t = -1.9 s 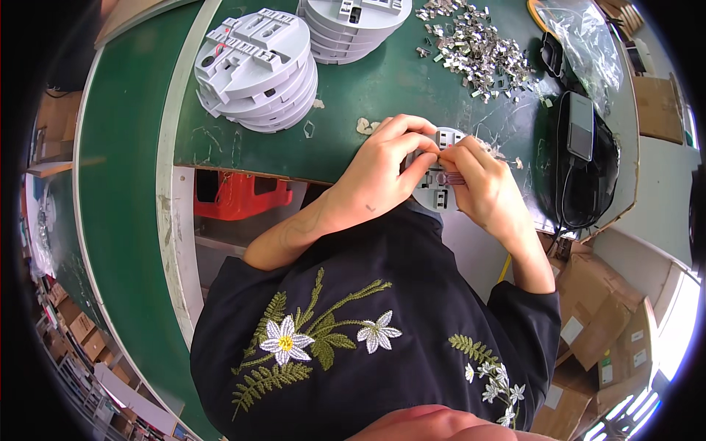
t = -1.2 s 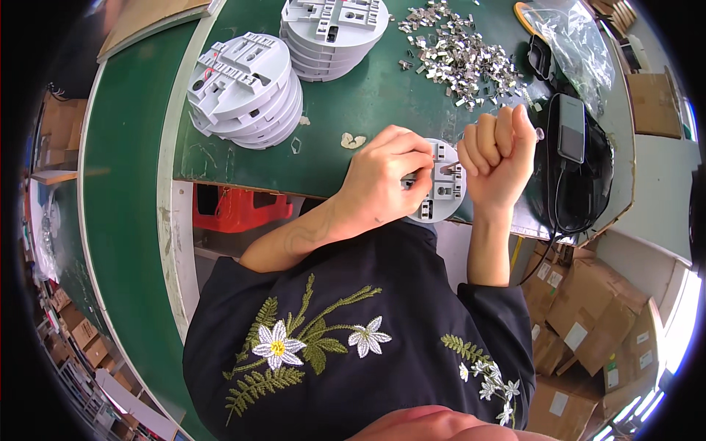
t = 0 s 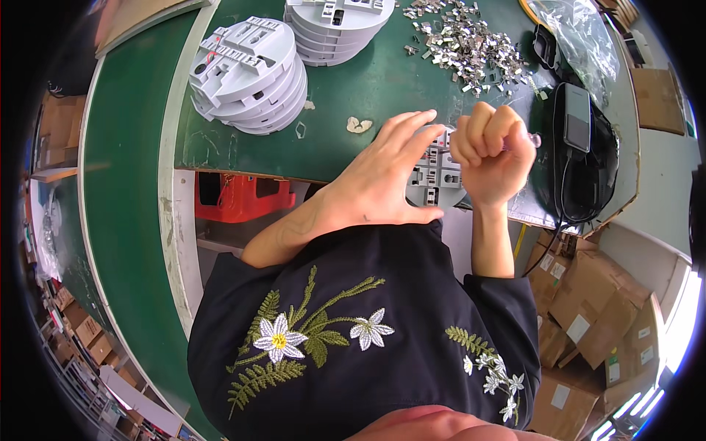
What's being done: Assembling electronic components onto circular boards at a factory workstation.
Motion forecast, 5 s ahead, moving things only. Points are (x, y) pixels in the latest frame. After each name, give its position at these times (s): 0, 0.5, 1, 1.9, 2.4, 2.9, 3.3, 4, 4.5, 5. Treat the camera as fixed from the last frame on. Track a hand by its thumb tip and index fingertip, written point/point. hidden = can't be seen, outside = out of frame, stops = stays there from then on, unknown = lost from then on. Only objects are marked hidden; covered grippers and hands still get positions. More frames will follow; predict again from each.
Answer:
screwdriver with clear purple handle: (494, 148) (547, 166) (539, 331) (543, 359) (529, 312) (544, 184) (475, 99) (510, 109) (503, 132) (501, 134)
round grey plastic board: (435, 168) (199, 214) (113, 159) (116, 145) (123, 209) stops
round grey plastic board: (243, 61) (243, 61) (243, 61) (243, 61) (243, 61) (230, 56) (417, 142) (432, 162) stops
small metal contact clip: hidden hidden hidden hidden hidden hidden hidden (482, 97) (465, 126) (464, 132)
left hand: (432, 198)/(446, 131) (178, 265)/(197, 164) (117, 154)/(115, 157) (106, 154)/(118, 126) (167, 103)/(122, 119) (288, 101)/(187, 22) (411, 183)/(417, 104) (439, 164)/(445, 138) (442, 144)/(447, 133) (453, 155)/(461, 133)
right hand: (514, 120)/(500, 155) (582, 159)/(561, 177) (584, 399)/(559, 426) outside (534, 383)/(539, 396) (492, 167)/(483, 162) (474, 100)/(464, 83) (487, 108)/(483, 95) (474, 131)/(461, 120) (455, 139)/(460, 134)

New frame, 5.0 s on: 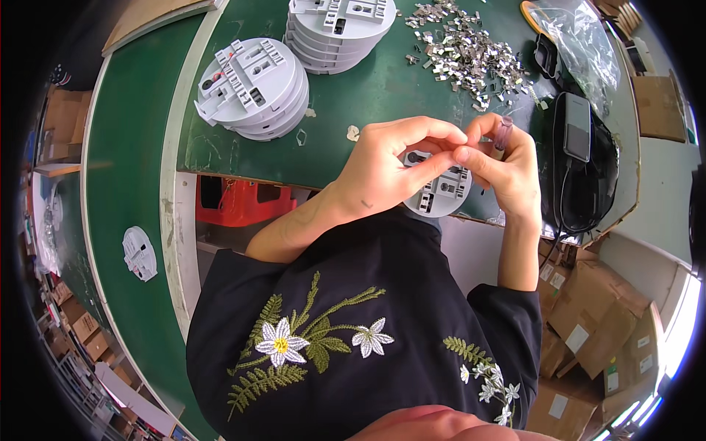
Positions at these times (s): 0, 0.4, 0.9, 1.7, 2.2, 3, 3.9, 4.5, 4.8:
screwdriver with clear purple handle: (499, 146) (500, 159) (506, 164) (476, 156) (449, 165) (432, 177) (531, 147) (493, 143) (495, 143)
small metal contact clip: (462, 144) (469, 157) (464, 153) (449, 159) hidden hidden hidden hidden hidden
left hand: (451, 167)/(459, 146) (451, 167)/(466, 154) (444, 170)/(455, 154) (432, 164)/(442, 158) (423, 158)/(432, 154) (419, 165)/(432, 158) (425, 172)/(434, 160) (426, 168)/(434, 161) (425, 163)/(435, 160)
right hand: (453, 150)/(459, 146) (459, 162)/(462, 151) (468, 163)/(466, 155) (460, 163)/(457, 160) (452, 169)/(448, 159) (452, 178)/(443, 159) (491, 120)/(495, 162) (519, 100)/(500, 152) (520, 100)/(503, 150)

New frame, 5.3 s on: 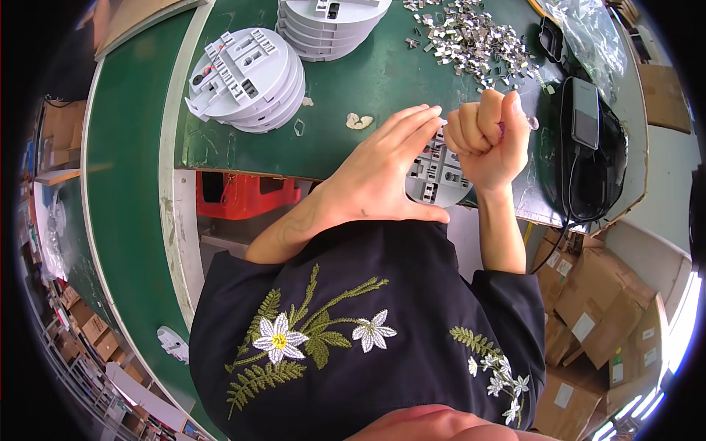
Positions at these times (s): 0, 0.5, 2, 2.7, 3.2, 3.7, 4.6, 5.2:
screwdriver with clear purple handle: (493, 131) (486, 132) (586, 379) (588, 371) (587, 368) (590, 284) (591, 207) (495, 97)
round grey plastic board: (437, 164) (437, 168) (129, 161) (147, 280) stops
round grey plastic board: (334, 2) (334, 2) (334, 2) (334, 2) (334, 2) outside (414, 125) (430, 148)
stack of round grey boards: (247, 80) (247, 80) (247, 80) (246, 82) (221, 85) stops
left hand: (439, 205)/(445, 124) (434, 206)/(441, 124) (105, 219)/(115, 145) (272, 98)/(217, 44) (268, 91)/(260, 32) (413, 13)/outside (426, 155)/(426, 80) (423, 186)/(421, 106)
right hand: (513, 88)/(495, 142) (497, 89)/(482, 146) outside/(558, 440) (546, 433)/(548, 412) (544, 424)/(547, 404) (589, 324)/(575, 310) (584, 165)/(579, 161) (488, 98)/(490, 86)

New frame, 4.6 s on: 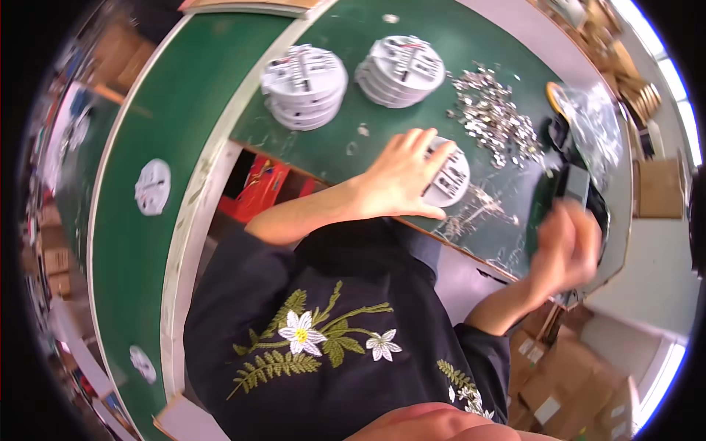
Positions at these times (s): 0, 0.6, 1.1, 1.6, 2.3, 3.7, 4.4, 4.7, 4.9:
screwdriver with clear purple handle: (567, 245) (501, 174) (512, 202) (501, 216) (494, 236) (452, 214) (509, 204) (517, 198) (509, 208)
round grey plastic board: (435, 172) (440, 193) (449, 208) stops
small metal contact clip: hidden hidden (481, 190) (461, 206) (459, 216) hidden hidden hidden hidden
left hand: (436, 206)/(451, 143) (427, 230)/(442, 160) (439, 243)/(458, 185) (447, 208)/(453, 201) (445, 214)/(447, 208) (431, 206)/(439, 199) (441, 208)/(452, 204) (442, 208)/(450, 205) (435, 209)/(449, 204)
right hand: (562, 210)/(557, 207) (495, 174)/(499, 164) (489, 197)/(484, 191) (468, 212)/(466, 206) (461, 224)/(466, 223) (464, 218)/(456, 208) (486, 200)/(483, 199) (501, 189)/(494, 209) (526, 181)/(513, 221)

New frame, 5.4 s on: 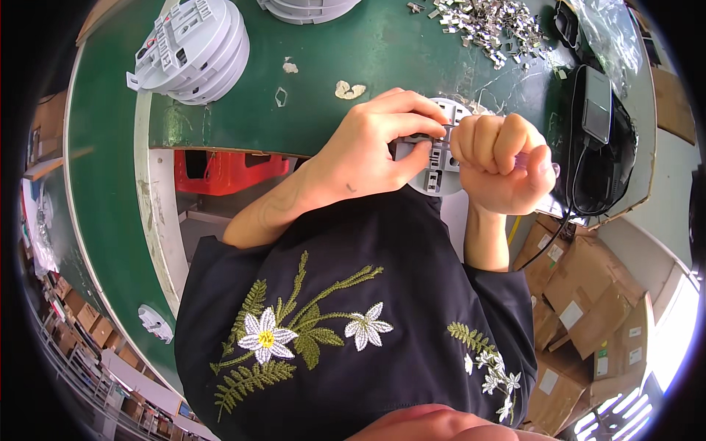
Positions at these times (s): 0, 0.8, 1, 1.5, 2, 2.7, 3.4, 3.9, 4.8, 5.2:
screwdriver with clear purple handle: (510, 160) (525, 152) (533, 157) (608, 347) (596, 367) (486, 56) (491, 100) (508, 115) (501, 170) (513, 162)
round grey plastic board: (435, 147) (442, 146) (440, 145) (175, 35) stops
round grey plastic board: hidden hidden hidden outside outside (411, 103) (432, 144) (433, 144) (436, 137) (436, 137)
small metal contact clip: hidden hidden hidden hidden hidden hidden hidden (474, 109) (459, 178) (460, 151)
left hand: (419, 147)/(445, 135) (434, 182)/(462, 115) (428, 189)/(457, 104) (204, 54)/(152, 30) (386, 4)/outside (420, 144)/(422, 55) (436, 156)/(436, 107) (429, 144)/(435, 134) (440, 182)/(448, 184) (438, 155)/(452, 144)
right hand: (543, 142)/(502, 178) (564, 148)/(525, 167) (578, 150)/(529, 168) (575, 399)/(556, 405) (591, 399)/(597, 394) (475, 49)/(480, 48) (478, 94)/(474, 81) (484, 110)/(478, 106) (461, 179)/(460, 175) (464, 168)/(463, 159)

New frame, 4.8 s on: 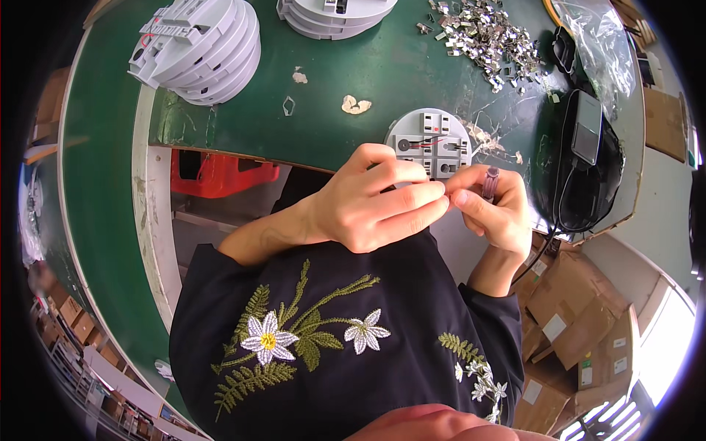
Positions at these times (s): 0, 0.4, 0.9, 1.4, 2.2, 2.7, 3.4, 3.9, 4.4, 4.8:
screwdriver with clear purple handle: (489, 187) (501, 180) (484, 173) (480, 174) (448, 160) (448, 164) (472, 161) (540, 173) (495, 166) (474, 167)
small metal contact clip: (448, 194) (450, 168) (452, 151) (448, 153) (436, 142) hidden hidden hidden hidden hidden
left hand: (430, 197)/(437, 199) (429, 171)/(443, 161) unknown
right hand: (450, 195)/(449, 191) (453, 185)/(453, 175) (460, 164)/(463, 161) (454, 167)/(459, 160) (458, 160)/(447, 144) (463, 163)/(450, 143) (459, 160)/(454, 147) (569, 143)/(546, 185) (526, 134)/(496, 182) (483, 141)/(470, 183)

